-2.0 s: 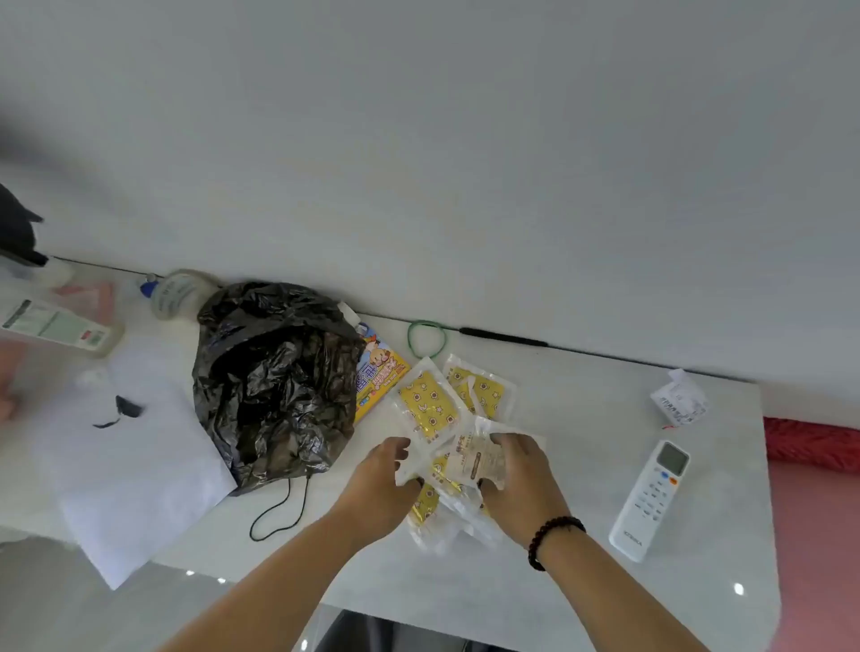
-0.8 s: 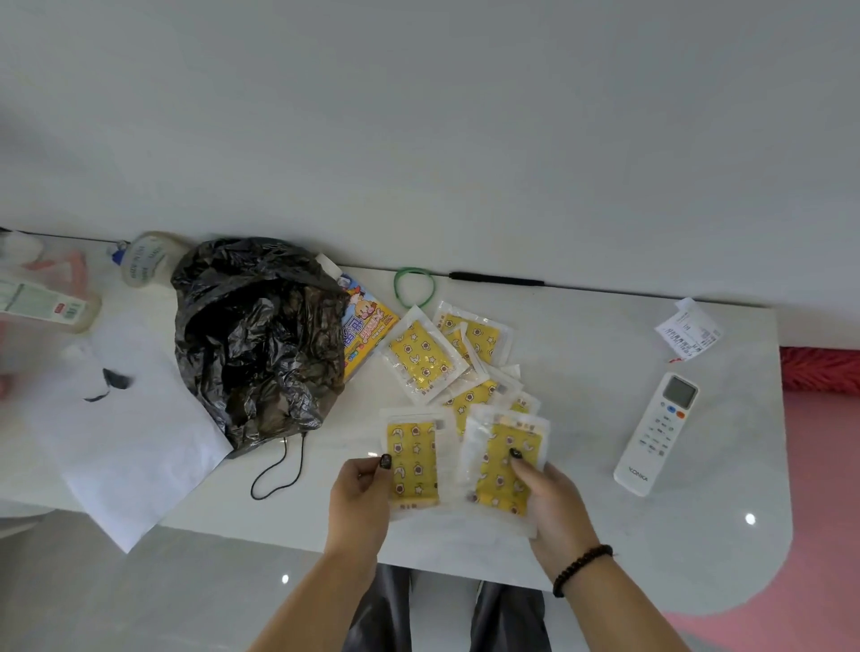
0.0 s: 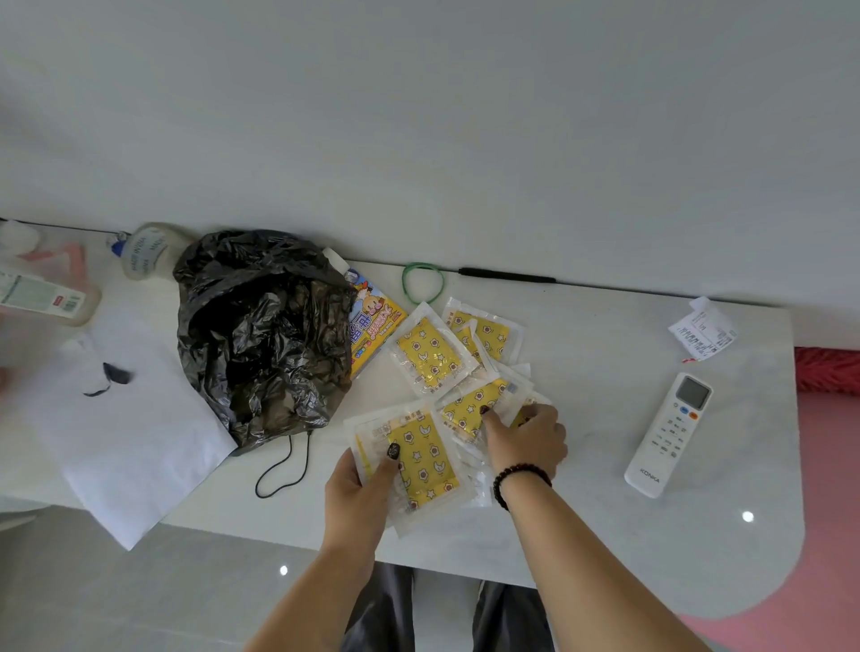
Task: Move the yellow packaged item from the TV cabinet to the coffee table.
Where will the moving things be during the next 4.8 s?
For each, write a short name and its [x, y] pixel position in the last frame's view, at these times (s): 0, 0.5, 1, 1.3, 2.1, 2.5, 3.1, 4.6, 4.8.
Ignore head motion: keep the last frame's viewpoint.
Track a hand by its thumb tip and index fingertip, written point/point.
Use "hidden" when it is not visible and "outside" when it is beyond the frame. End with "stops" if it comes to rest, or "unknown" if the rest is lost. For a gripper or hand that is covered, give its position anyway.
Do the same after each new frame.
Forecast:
bunch of yellow packets: [417, 460] [400, 460] [396, 471] [395, 472] [396, 487] [410, 553] hidden hidden hidden
bunch of yellow packets: [480, 406] [488, 419] [502, 440] [504, 430] [553, 493] [755, 625] hidden hidden hidden
left hand: [390, 459]/[391, 443] [376, 457]/[377, 441] [370, 469]/[371, 454] [371, 470]/[371, 455] [371, 480]/[372, 465] [368, 536]/[377, 504] unknown
right hand: [489, 409]/[522, 412] [514, 434]/[518, 443] [523, 462]/[558, 457] [472, 423]/[542, 439] [533, 482]/[571, 467] [684, 560]/[727, 511] unknown

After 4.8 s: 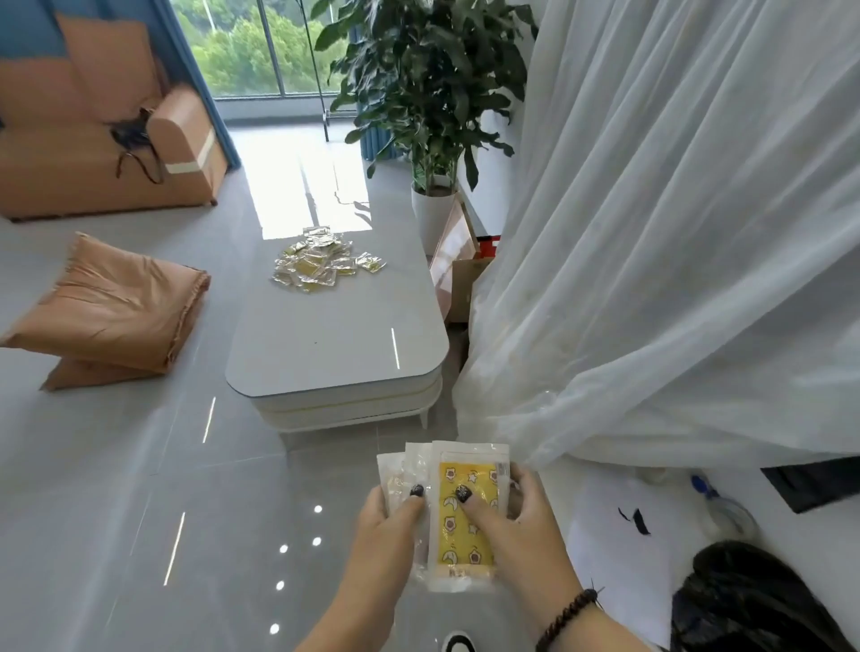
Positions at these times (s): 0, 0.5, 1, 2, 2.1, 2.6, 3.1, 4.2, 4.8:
bunch of yellow packets: [410, 504] [369, 382] [305, 284] [297, 266] [298, 273] [307, 290] stops
bunch of yellow packets: [465, 514] [420, 374] [344, 274] [327, 258] [328, 267] [339, 281] stops
left hand: [420, 499]/[428, 492] [370, 366]/[379, 360] [297, 266]/[304, 263] [292, 256]/[297, 257] [294, 264]/[297, 266] [297, 287]/[297, 285] [297, 283]/[298, 283] [298, 230]/[310, 224] [304, 289]/[323, 285]
right hand: [462, 504]/[482, 470] [417, 361]/[420, 351] [350, 265]/[347, 264] [332, 252]/[332, 252] [333, 262]/[332, 262] [341, 277]/[346, 278] [338, 277]/[339, 277] [324, 231]/[323, 225] [335, 327]/[338, 313]

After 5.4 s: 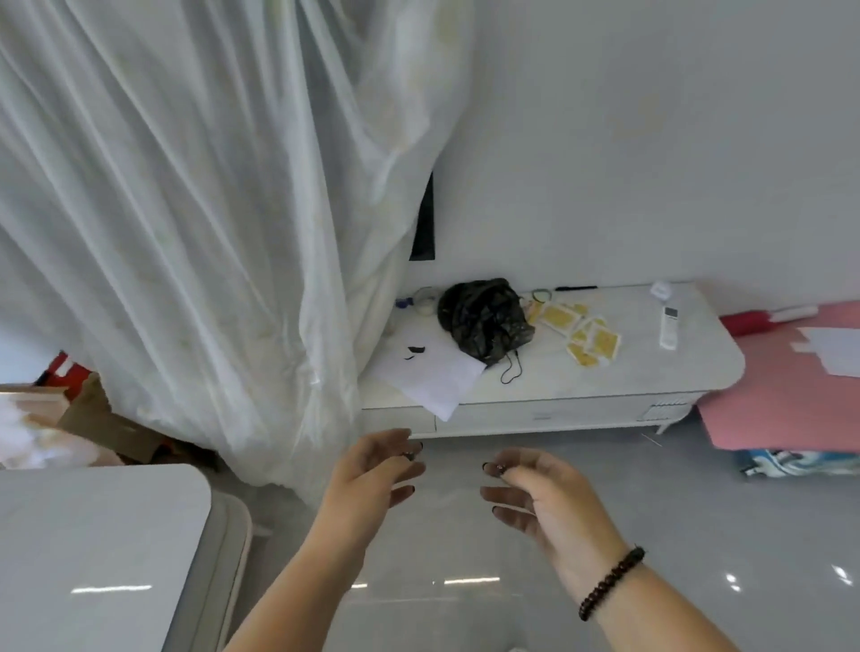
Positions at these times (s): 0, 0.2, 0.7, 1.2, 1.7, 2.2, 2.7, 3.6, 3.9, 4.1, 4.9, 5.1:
bunch of yellow packets: [598, 345] [598, 345] [598, 345] [598, 345] [598, 345] [598, 345] [597, 346] [591, 343] [577, 346] [570, 348] [583, 334] [581, 329]
left hand: [401, 460]/[412, 437] [508, 412]/[517, 393] [572, 314]/[579, 304] [595, 263]/[595, 257] [594, 275]/[590, 272] [584, 338]/[564, 338] [584, 350]/[567, 350] [580, 338]/[579, 339] [569, 345]/[563, 345] [563, 346]/[545, 347] [572, 333]/[564, 329] [572, 328]/[558, 321]
right hand: [501, 475]/[491, 462] [607, 437]/[596, 426] [662, 328]/[656, 317] [669, 262]/[661, 256] [666, 261]/[661, 257] [632, 324]/[629, 323] [600, 335]/[613, 329] [594, 333]/[593, 334] [595, 329]/[615, 327] [588, 333]/[608, 329] [584, 329]/[587, 332] [588, 325]/[587, 327]

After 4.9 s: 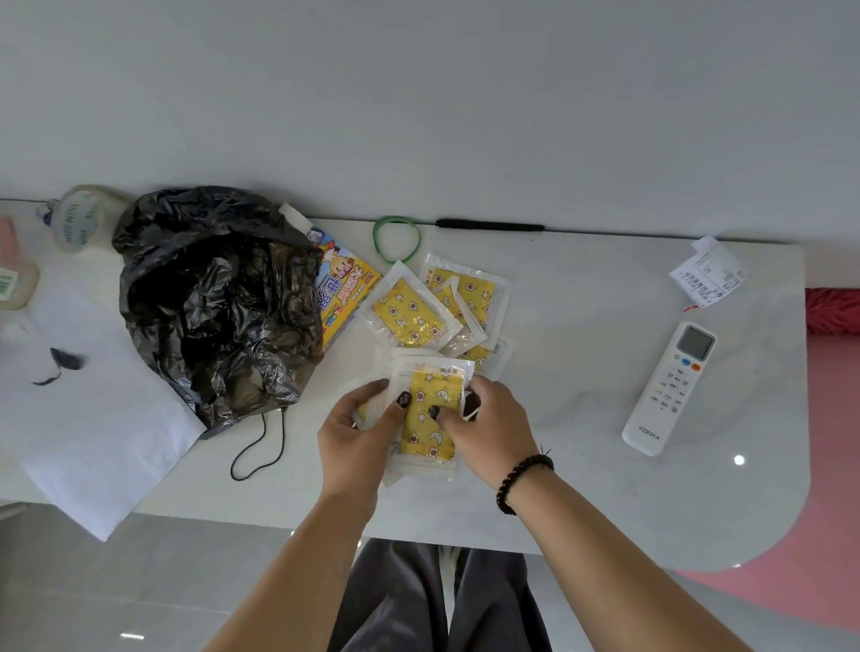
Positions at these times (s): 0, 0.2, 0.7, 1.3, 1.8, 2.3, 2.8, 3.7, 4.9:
bunch of yellow packets: [429, 414] [416, 416] [317, 496] hidden hidden hidden hidden outside outside
left hand: [402, 405]/[389, 386] [391, 409]/[361, 381] [266, 499]/[85, 408] unknown
right hand: [435, 403]/[449, 397] [442, 403]/[448, 393] [437, 471]/[430, 470] unknown

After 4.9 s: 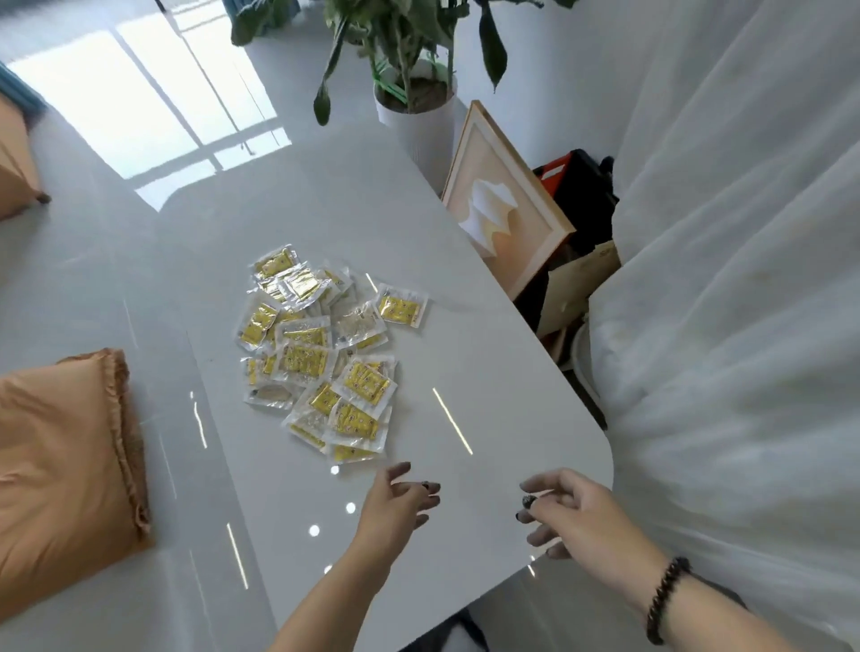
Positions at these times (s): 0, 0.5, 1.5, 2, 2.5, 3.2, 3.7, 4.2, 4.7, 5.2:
left hand: [421, 491]/[411, 466] outside outside outside outside outside outside outside outside outside
right hand: [530, 506]/[518, 493] outside unknown

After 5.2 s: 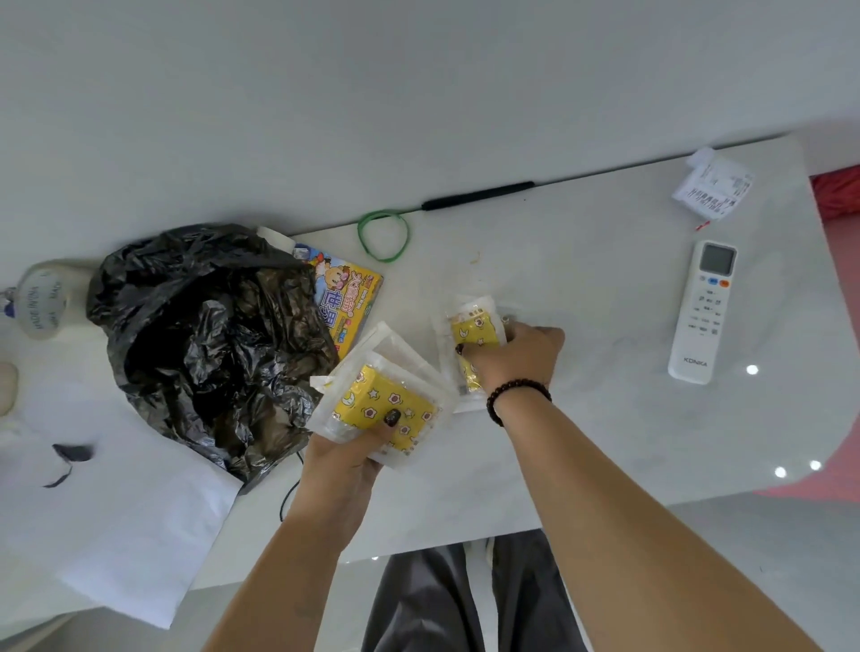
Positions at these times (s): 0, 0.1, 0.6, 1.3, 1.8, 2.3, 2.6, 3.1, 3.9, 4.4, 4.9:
bunch of yellow packets: [384, 403] [378, 401] [258, 458] hidden hidden hidden hidden hidden hidden hidden hidden
bunch of yellow packets: [474, 341] [472, 340] [491, 327] hidden hidden hidden hidden hidden hidden hidden hidden
left hand: [393, 426]/[378, 379] [386, 427]/[377, 381] [227, 501]/[257, 394] unknown
right hand: [460, 345]/[481, 351] [457, 343]/[474, 341] [455, 340]/[494, 287] unknown

